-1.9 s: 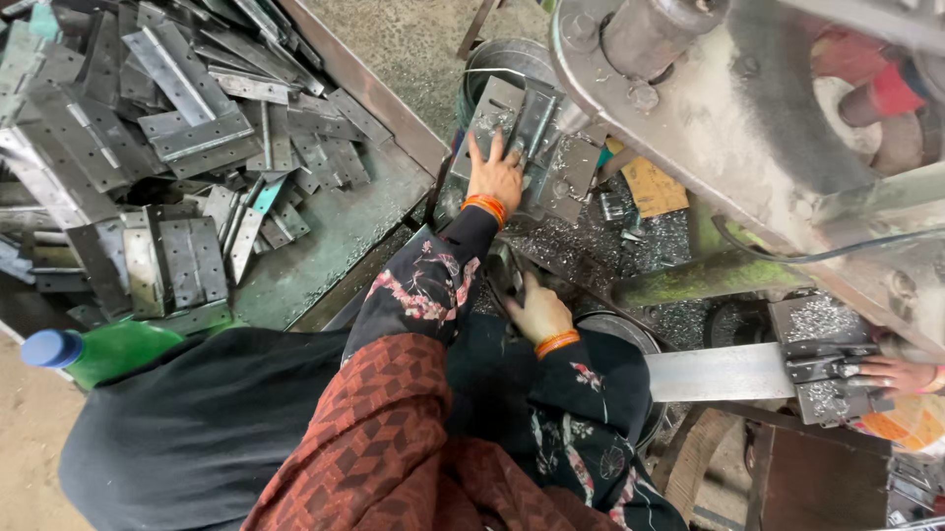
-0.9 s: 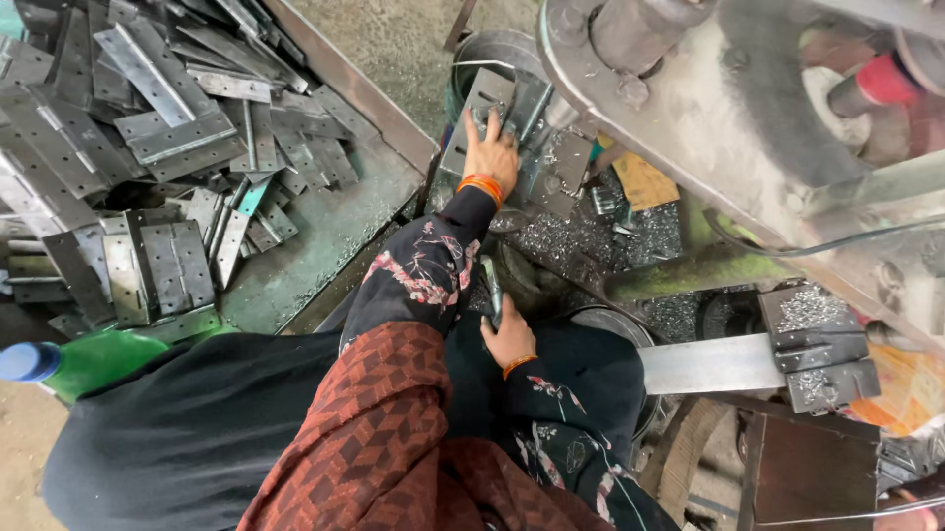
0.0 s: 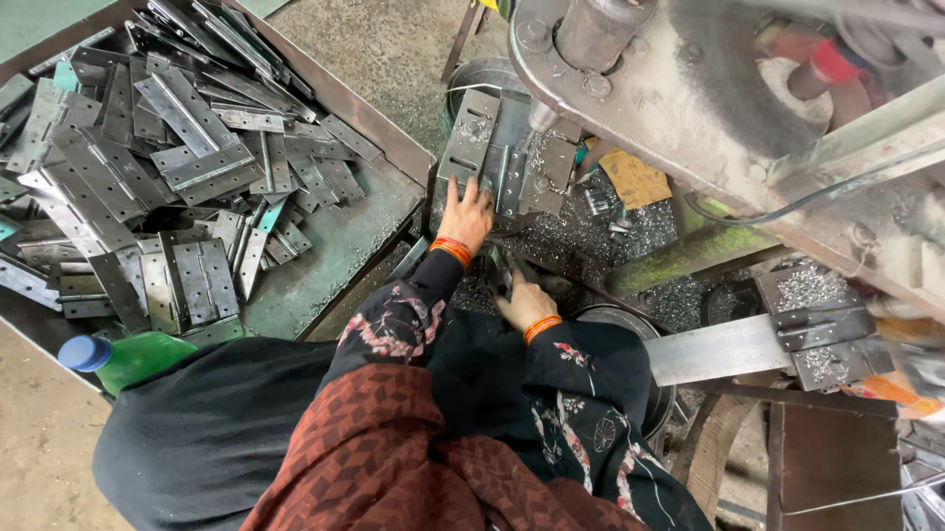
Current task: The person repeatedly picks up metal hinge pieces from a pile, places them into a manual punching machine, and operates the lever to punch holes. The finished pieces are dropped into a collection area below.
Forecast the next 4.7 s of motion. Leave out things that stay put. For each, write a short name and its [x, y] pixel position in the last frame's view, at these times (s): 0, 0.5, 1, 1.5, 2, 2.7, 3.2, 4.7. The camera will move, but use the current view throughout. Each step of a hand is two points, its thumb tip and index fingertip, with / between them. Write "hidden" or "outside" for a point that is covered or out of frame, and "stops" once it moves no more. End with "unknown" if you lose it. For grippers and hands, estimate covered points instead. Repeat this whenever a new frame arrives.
metal machine lever: [502, 270] [503, 272] [503, 272] [502, 269] [506, 267] [504, 271] [509, 267] [483, 256]
steel hinge: [503, 177] [498, 212] [501, 190] [508, 168] [514, 156] [518, 145] [525, 128] [521, 113]
left hand: [487, 216]/[485, 203] [462, 208]/[462, 192] [473, 194]/[465, 161] [484, 207]/[491, 193] [494, 193]/[494, 183] [503, 186]/[501, 177] [505, 184]/[505, 169] [232, 273]/[204, 271]
right hand: [499, 300]/[517, 274] [523, 237]/[534, 216] [520, 228]/[524, 211] [500, 298]/[519, 261] [502, 300]/[522, 275] [502, 301]/[520, 273] [504, 298]/[523, 274] [500, 294]/[514, 269]

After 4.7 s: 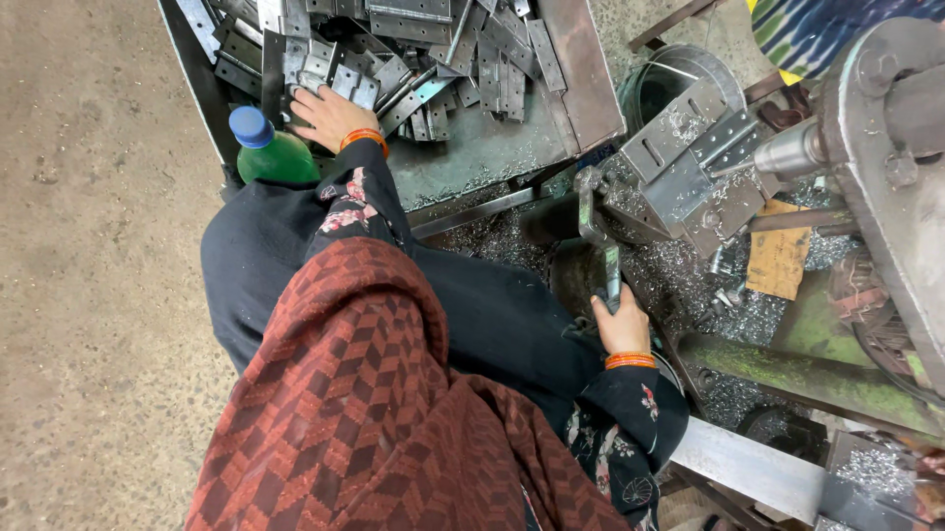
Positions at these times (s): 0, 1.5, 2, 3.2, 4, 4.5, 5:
metal machine lever: [605, 254] [614, 257] [621, 276] [606, 278] [611, 276] [603, 275] [599, 276]
steel hinge: hidden [496, 96] [695, 197] [687, 179] [697, 183] [701, 170] [717, 160]
left hand: [363, 113]/[338, 94] [480, 117]/[497, 95] [671, 241]/[696, 235] [645, 216]/[654, 210] [643, 213]/[643, 201] [650, 208]/[655, 193] [664, 198]/[674, 183]
right hand: [595, 297]/[619, 282] [593, 295]/[620, 285] [590, 301]/[622, 284] [578, 302]/[608, 291] [585, 303]/[614, 292] [569, 306]/[599, 297] [568, 301]/[597, 291]

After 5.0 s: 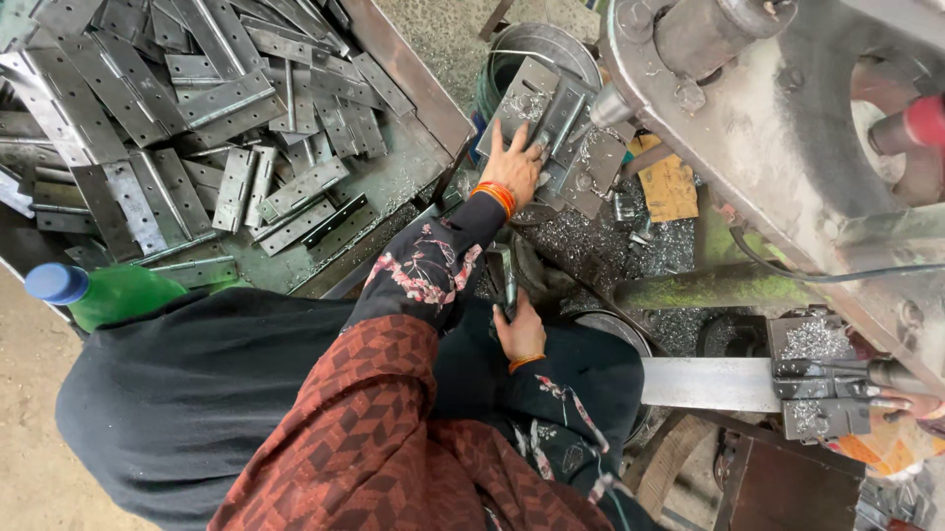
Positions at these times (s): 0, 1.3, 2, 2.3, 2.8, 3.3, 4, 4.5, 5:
steel hinge: [564, 124] [550, 148] [540, 172] [521, 199] [570, 172] [543, 161] [554, 144] [560, 134] [564, 119]
left hand: [534, 176]/[539, 158] [515, 206]/[512, 187] [510, 208]/[510, 196] [501, 204]/[498, 194] [506, 171]/[505, 143] [509, 198]/[522, 178] [528, 186]/[528, 172] [534, 177]/[533, 165] [538, 175]/[539, 160]
right hand: [494, 306]/[517, 284] [509, 295]/[531, 277] [505, 301]/[528, 280] [515, 278]/[538, 259] [590, 212]/[605, 204] [525, 254]/[540, 222] [516, 300]/[538, 271] [507, 302]/[532, 276] [493, 309]/[521, 283]

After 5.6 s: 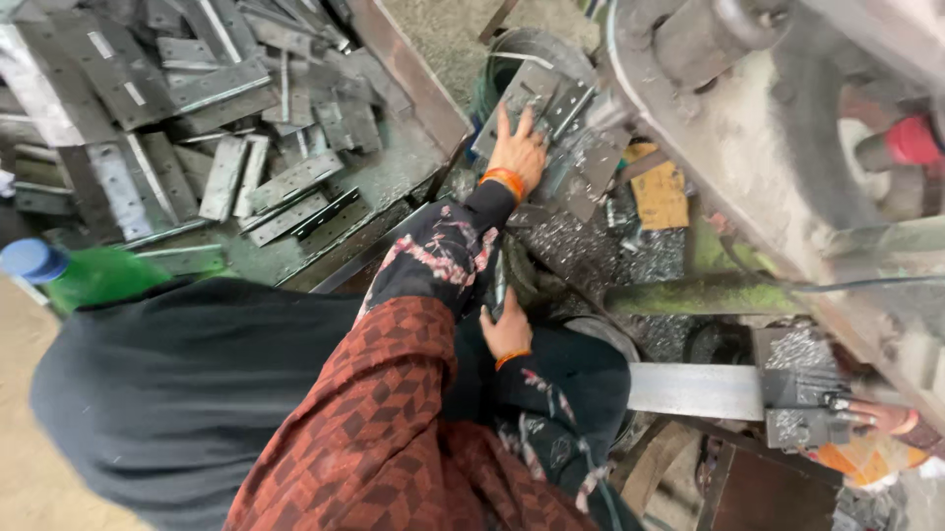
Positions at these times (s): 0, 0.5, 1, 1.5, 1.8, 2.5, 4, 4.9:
metal machine lever: [498, 277] [496, 248] [499, 245] [508, 262] [513, 264] [501, 279] [505, 269] [513, 262]
steel hinge: [325, 214] [325, 214] [353, 184] [527, 155] [535, 169] [549, 166] [549, 147] [560, 138]
left hand: [536, 155]/[535, 140] [365, 195]/[365, 164] [338, 195]/[329, 171] [530, 186]/[524, 157] [519, 226]/[524, 197] [545, 212]/[545, 174] [524, 189]/[524, 170] [533, 186]/[536, 167]
right hand: [481, 308]/[508, 284] [502, 290]/[523, 266] [499, 289]/[519, 265] [498, 296]/[522, 269] [503, 295]/[526, 273] [483, 313]/[514, 287] [496, 300]/[523, 273] [508, 299]/[532, 271]

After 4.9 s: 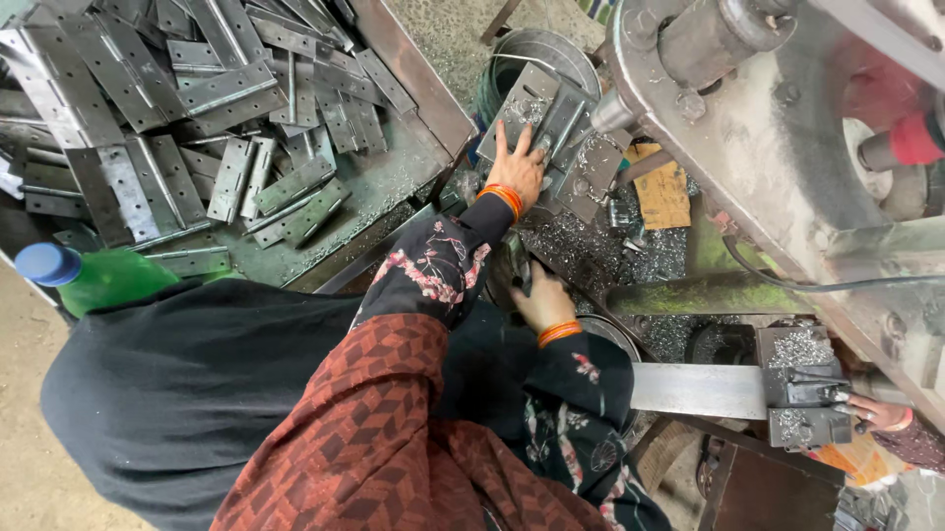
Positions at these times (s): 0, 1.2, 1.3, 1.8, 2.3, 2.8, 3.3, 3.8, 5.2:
steel hinge: [565, 130] [571, 112] [562, 123] [535, 173] [521, 196] [536, 171] [545, 148] [558, 135] [567, 115]
left hand: [539, 178]/[541, 160] [543, 155]/[543, 138] [533, 171]/[535, 150] [507, 210]/[507, 198] [488, 179]/[477, 171] [505, 168]/[513, 134] [511, 181]/[523, 167] [528, 174]/[525, 165] [535, 168]/[533, 152]
right hand: [513, 292]/[538, 264] [503, 289]/[528, 266] [506, 289]/[530, 266] [504, 294]/[529, 268] [545, 227]/[556, 211] [552, 214]/[560, 194] [509, 282]/[534, 250] [509, 285]/[533, 259] [502, 288]/[529, 260]

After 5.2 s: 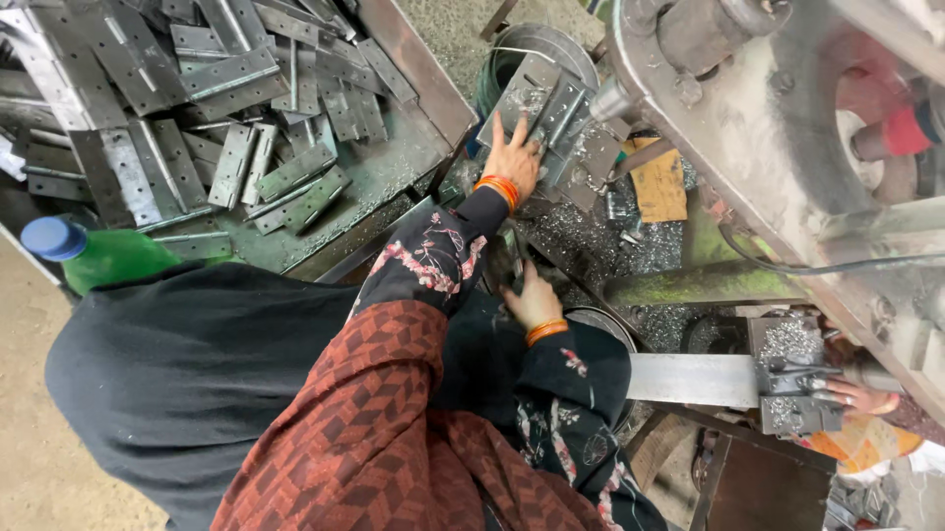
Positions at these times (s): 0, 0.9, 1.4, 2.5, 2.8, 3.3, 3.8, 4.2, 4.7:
metal machine lever: [512, 255] [506, 262] [505, 266] [501, 240] [501, 240] [506, 245] [515, 257] [511, 256] [506, 264]
steel hinge: [317, 199] [317, 199] [317, 199] [325, 192] [335, 201] [349, 189] [544, 156] stops
left hand: [532, 171]/[530, 155] [536, 155]/[534, 145] [467, 187]/[469, 156] [324, 204]/[322, 191] [334, 215]/[337, 198] [345, 201]/[336, 179] [536, 219]/[525, 183] [527, 199]/[530, 184] [521, 184]/[516, 176]

